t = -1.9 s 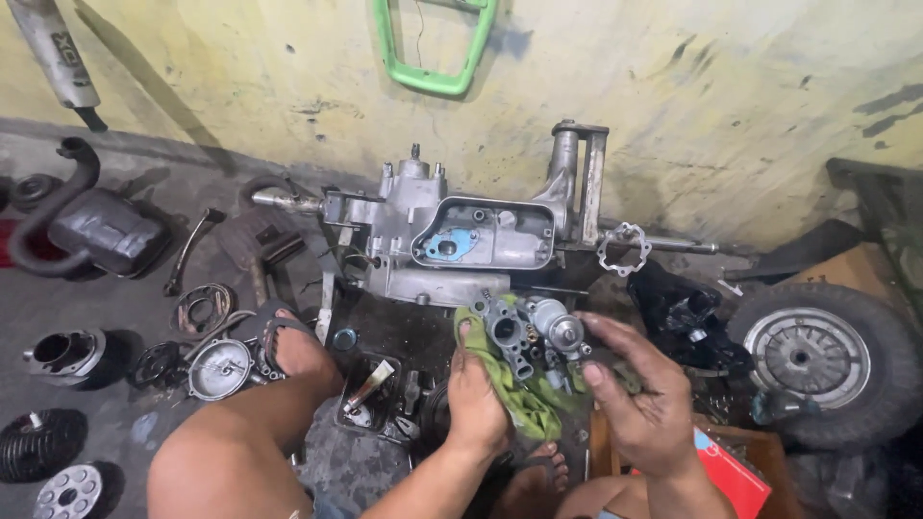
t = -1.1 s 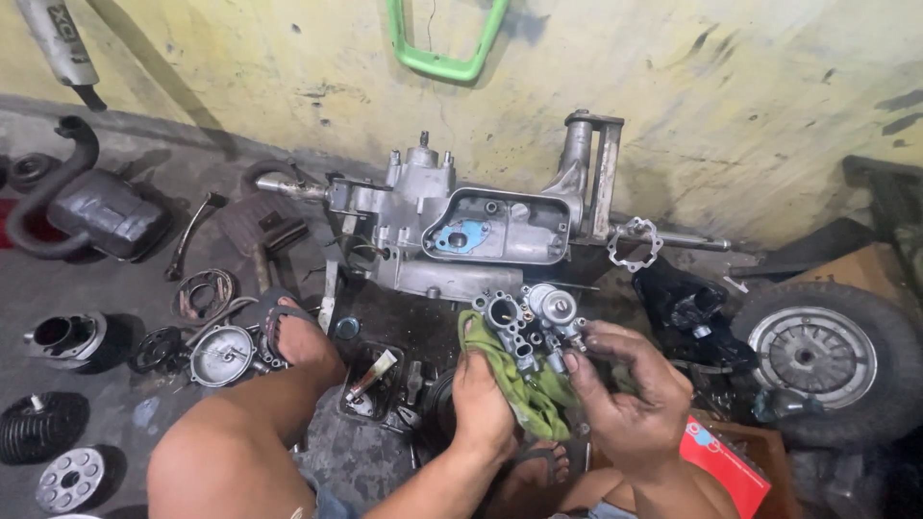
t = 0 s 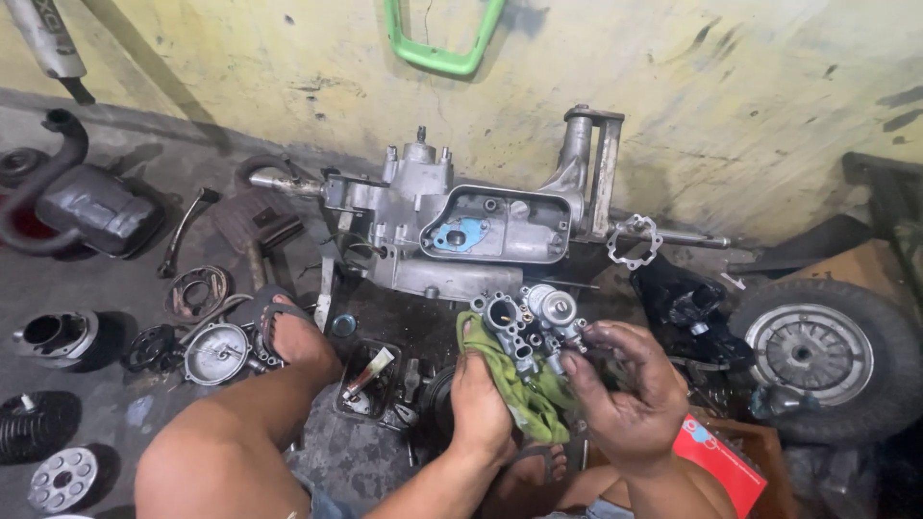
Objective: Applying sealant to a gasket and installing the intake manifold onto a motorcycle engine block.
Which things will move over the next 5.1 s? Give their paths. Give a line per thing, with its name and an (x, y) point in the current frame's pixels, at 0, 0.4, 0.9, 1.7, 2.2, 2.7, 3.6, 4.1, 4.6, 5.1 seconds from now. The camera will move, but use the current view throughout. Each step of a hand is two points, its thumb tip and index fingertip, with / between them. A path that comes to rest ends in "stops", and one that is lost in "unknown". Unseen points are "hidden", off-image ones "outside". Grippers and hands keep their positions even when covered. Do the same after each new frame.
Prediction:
metal carburetor: (529, 324) (548, 329) (522, 250) (477, 245) (476, 243) (467, 236) (474, 232) stops
green rag: (525, 392) (500, 366) (483, 341) (500, 381) (497, 364) (473, 351) (439, 419) (430, 424) (423, 395) (423, 395)
left hand: (468, 340)/(505, 332) (490, 350)/(511, 338) (509, 363)/(486, 363) (525, 399)/(497, 405) (516, 376)/(514, 376) (479, 328)/(483, 339) (439, 413)/(445, 420) (365, 407)/(357, 394) (376, 409)/(375, 394) (339, 404)/(341, 398)
right hand: (571, 366)/(598, 330) (527, 373)/(591, 286) (503, 286)/(523, 196) (462, 271)/(451, 192) (457, 271)/(453, 192) (451, 266)/(453, 191) (455, 405)/(458, 408) (437, 401)/(441, 409) (411, 400)/(411, 403) (374, 381)/(367, 376)

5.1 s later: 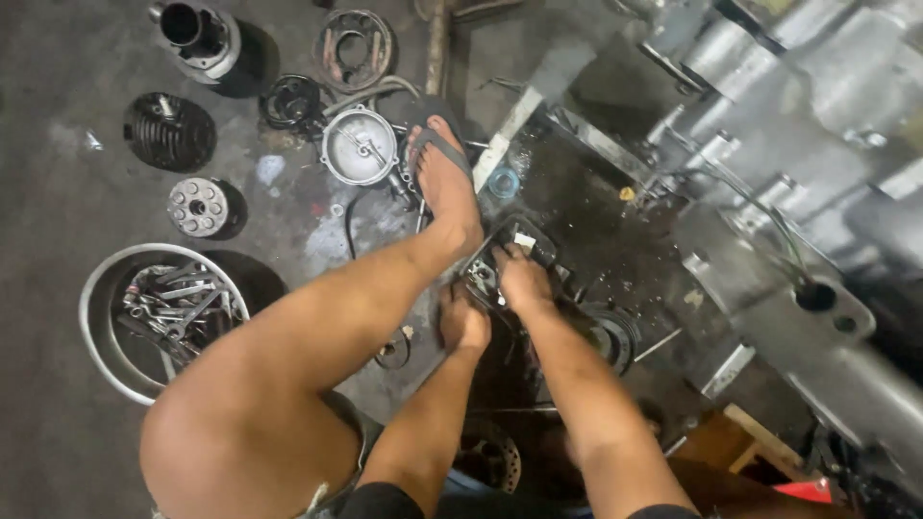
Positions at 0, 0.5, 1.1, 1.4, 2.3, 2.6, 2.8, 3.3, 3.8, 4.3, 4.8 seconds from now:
white and red sealant tube: (521, 245) (519, 248) (513, 252) (513, 252) (511, 248) (536, 289) stops
small bolt with washer: hidden hidden hidden hidden hidden (528, 270) (535, 289) (542, 298) (548, 296) (540, 317) (523, 311)
left hand: (463, 294)/(464, 280) (483, 301)/(469, 272) (488, 290)/(478, 284) (489, 285)/(479, 286) (469, 233)/(460, 233) (471, 188)/(464, 179) (535, 283)/(527, 284) (495, 190)/(491, 200) (483, 171)/(479, 177) (467, 153)/(460, 156) (446, 139)/(432, 130)
right hand: (505, 271)/(496, 256) (502, 274)/(501, 262) (517, 280)/(525, 266) (506, 282)/(500, 265) (512, 247)/(511, 243) (537, 273)/(536, 265) (538, 296)/(539, 288) (560, 298)/(565, 282) (548, 304)/(560, 290) (535, 319)/(541, 309) (514, 316)/(519, 304)

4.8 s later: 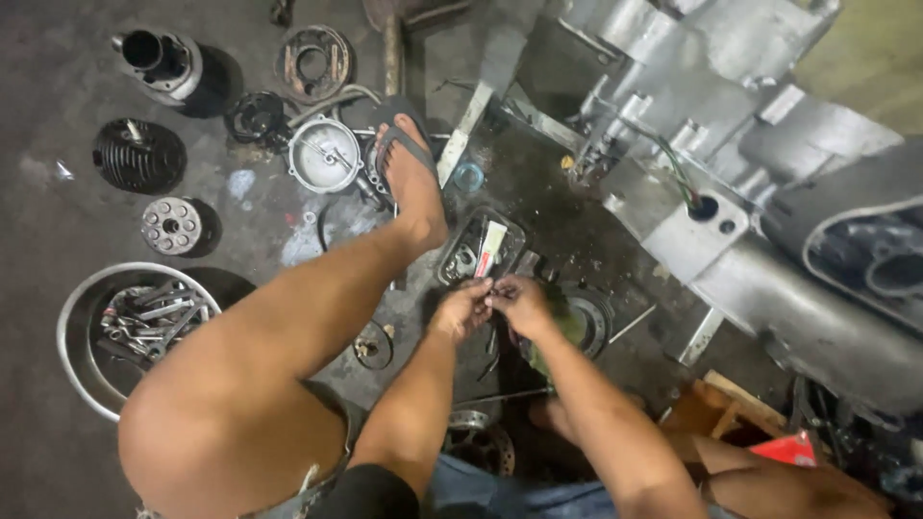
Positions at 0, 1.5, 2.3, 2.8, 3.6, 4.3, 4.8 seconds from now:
small rectangular parts tray: (482, 249) (514, 273) (507, 274) (510, 273) (533, 273) stops
small bolt with washer: (495, 291) hidden hidden hidden (507, 304) stops
left hand: (399, 129)/(387, 125) (406, 109)/(409, 120) (402, 149)/(385, 129) (476, 287)/(475, 287) (499, 287)/(491, 273) stops
right hand: (491, 302)/(494, 290) (539, 283)/(545, 273) (537, 283)/(541, 271) (535, 286)/(545, 271) (525, 307)/(531, 289) stops

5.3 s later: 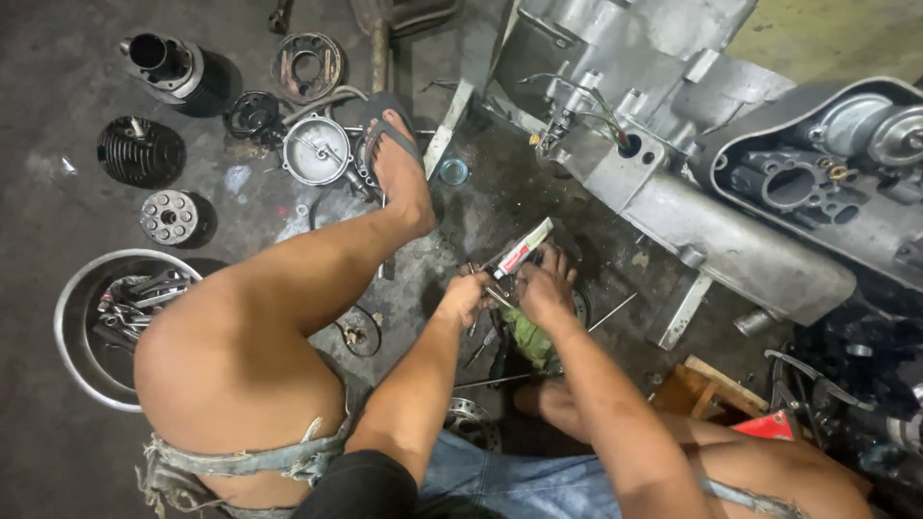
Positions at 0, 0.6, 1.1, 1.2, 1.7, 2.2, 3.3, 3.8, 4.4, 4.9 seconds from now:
white and red sealant tube: (524, 248) (524, 248) (524, 248) (524, 248) (456, 192) (468, 203) (453, 237) stops
small rectangular parts tray: (519, 265) (483, 248) (468, 239) (467, 235) (461, 222) (459, 219) (458, 233) (455, 252) stops
small bolt with washer: (498, 296) (468, 290) hidden hidden hidden hidden hidden (498, 280) (558, 286) hidden
left hand: (491, 279)/(486, 272) (430, 197)/(423, 192) (414, 134)/(390, 126) (431, 178)/(403, 167) (391, 100)/(395, 109) (389, 102)/(397, 111) (446, 250)/(447, 256) (394, 113)/(401, 116) (448, 172)/(444, 178) (479, 245)/(471, 247)
right hand: (520, 284)/(520, 280) (524, 272)/(527, 264) (486, 302)/(485, 275) (483, 304)/(483, 274) (466, 270)/(468, 267) (465, 280)/(473, 272) (473, 302)/(463, 269) (509, 284)/(505, 279) (570, 283)/(571, 277) (605, 292)/(606, 279)

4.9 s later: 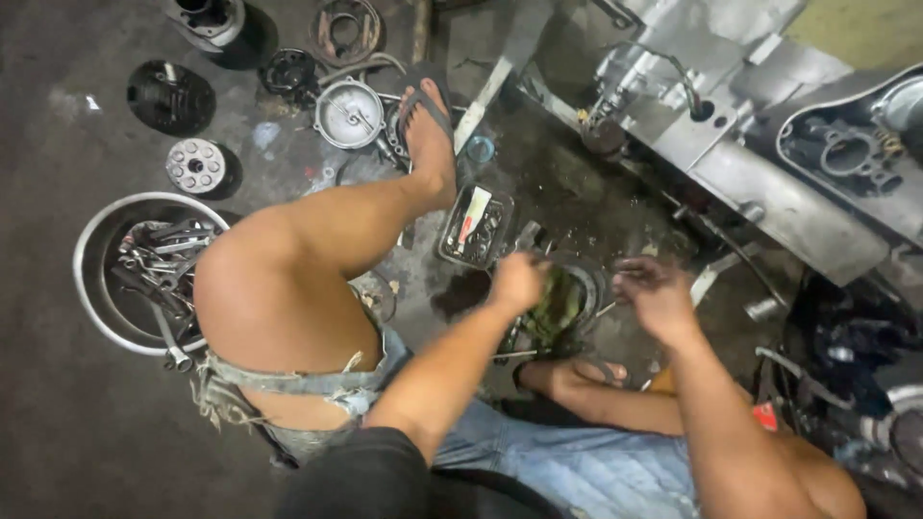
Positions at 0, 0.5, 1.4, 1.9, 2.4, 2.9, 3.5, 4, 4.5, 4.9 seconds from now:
small bolt with washer: hidden hidden (604, 234) (661, 256) (734, 302) (757, 326) (759, 316) (755, 316) (787, 363) (786, 395)
left hand: (499, 225)/(490, 227) (491, 247)/(485, 245) (594, 252)/(598, 225) (641, 259)/(651, 241) (713, 328)/(721, 290) (737, 346)/(732, 314) (739, 340)/(726, 305) (737, 340)/(726, 296) (752, 380)/(742, 342) (755, 414)/(769, 391)
right hand: (620, 279)/(622, 267) (559, 272)/(555, 259) (621, 251)/(617, 234) (657, 277)/(666, 265) (722, 327)/(737, 326) (746, 348)/(765, 349) (758, 346)/(764, 344) (759, 338)/(766, 340) (806, 390)/(796, 399) (785, 392)/(806, 401)

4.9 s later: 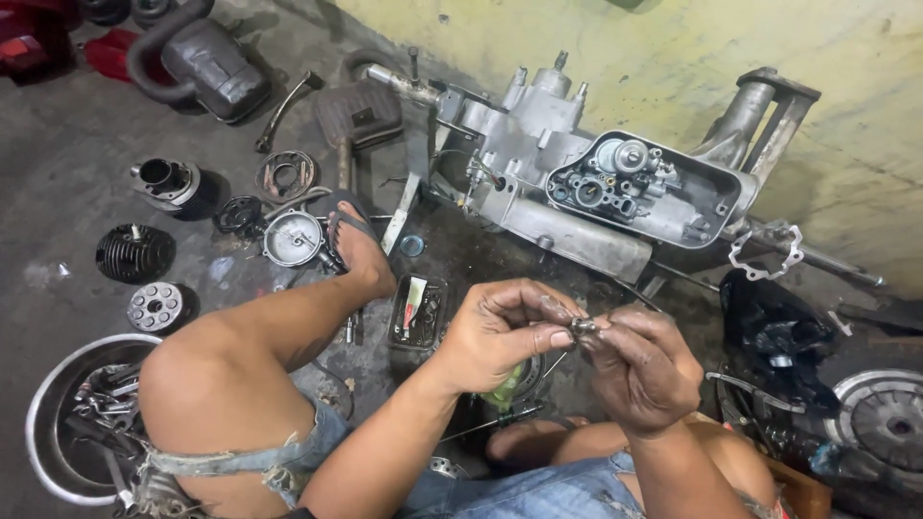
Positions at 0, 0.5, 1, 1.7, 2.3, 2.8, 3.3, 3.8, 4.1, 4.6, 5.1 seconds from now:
small bolt with washer: (583, 327) (583, 332) (578, 330) (576, 328) (434, 310) (444, 302) (457, 291) (476, 274) (527, 275) (605, 225) (588, 206)
left hand: (561, 343)/(561, 322) (557, 346)/(565, 312) (553, 347)/(557, 327) (553, 346)/(555, 328) (433, 317)/(430, 314) (419, 326)/(420, 327) (417, 324)/(421, 330) (470, 294)/(471, 272) (522, 297)/(524, 281) (582, 237)/(580, 230) (564, 210)/(566, 208)
right hand: (592, 330)/(602, 331) (586, 336)/(597, 338) (580, 343)/(589, 343) (576, 336)/(581, 343) (441, 319)/(441, 315) (431, 324)/(431, 324) (432, 320)/(430, 317) (481, 275)/(479, 266) (535, 291)/(526, 282) (586, 266)/(608, 239) (599, 223)/(601, 205)

